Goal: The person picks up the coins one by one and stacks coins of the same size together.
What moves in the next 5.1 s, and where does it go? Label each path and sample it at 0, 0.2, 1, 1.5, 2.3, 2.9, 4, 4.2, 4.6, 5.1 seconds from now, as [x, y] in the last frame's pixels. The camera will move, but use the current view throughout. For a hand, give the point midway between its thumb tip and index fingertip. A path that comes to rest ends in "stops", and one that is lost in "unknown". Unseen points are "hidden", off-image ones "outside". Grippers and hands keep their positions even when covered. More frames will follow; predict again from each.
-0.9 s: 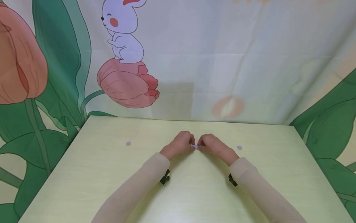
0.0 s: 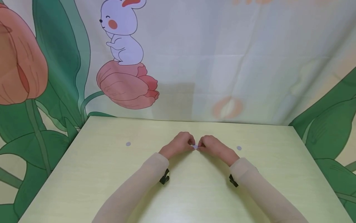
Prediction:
right hand: [193, 145] [192, 145] [192, 144] [192, 143] [195, 144] [213, 143] [234, 144] [232, 146] [230, 146] [227, 146]

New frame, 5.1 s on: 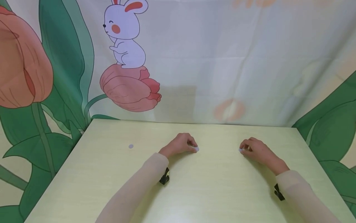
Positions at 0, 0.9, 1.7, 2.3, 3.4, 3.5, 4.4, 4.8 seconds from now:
small silver coin: [241, 150] [241, 151] [241, 151] [240, 152] [237, 151] [236, 151] [228, 152] [226, 153]
right hand: [230, 146] [230, 147] [231, 147] [230, 148] [227, 147] [226, 147] [220, 148] [218, 149]

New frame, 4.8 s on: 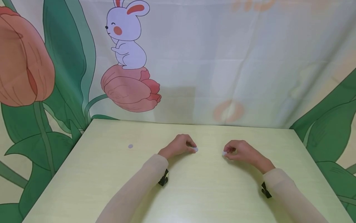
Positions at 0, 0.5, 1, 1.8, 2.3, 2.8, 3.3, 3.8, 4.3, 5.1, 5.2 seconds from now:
small silver coin: [225, 153] [225, 155] [221, 154] [215, 153] [210, 152] [206, 150] [204, 150] stops
left hand: [190, 145] [190, 145] [190, 145] [190, 145] [190, 145] [190, 145] [190, 144] [190, 145] [191, 145] [173, 139] [167, 138]
right hand: [217, 150] [216, 150] [213, 150] [207, 149] [203, 148] [199, 146] stops

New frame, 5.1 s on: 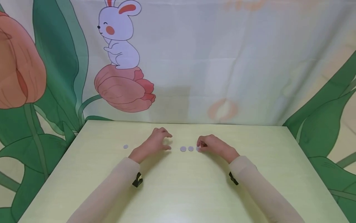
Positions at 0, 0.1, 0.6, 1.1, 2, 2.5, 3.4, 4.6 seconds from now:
small silver coin: [126, 147] [126, 147] [126, 147] [126, 147] [125, 147] [126, 147] [127, 144] [136, 143]
left hand: [168, 139] [162, 138] [140, 139] [131, 141] [128, 143] [128, 143] [130, 141] [137, 139]

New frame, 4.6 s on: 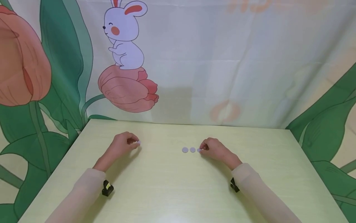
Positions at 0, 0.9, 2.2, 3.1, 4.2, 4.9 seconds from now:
small silver coin: [139, 143] [143, 142] [158, 141] [167, 141] [184, 142] [190, 141]
left hand: [139, 139] [144, 139] [158, 139] [165, 139] [180, 139] [185, 138]

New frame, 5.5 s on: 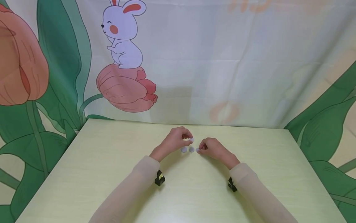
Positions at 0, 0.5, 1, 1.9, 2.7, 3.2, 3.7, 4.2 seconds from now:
small silver coin: [192, 140] [195, 140] [196, 140] [197, 146] [197, 150] stops
left hand: [187, 137] [190, 138] [190, 138] [191, 142] [191, 146] stops

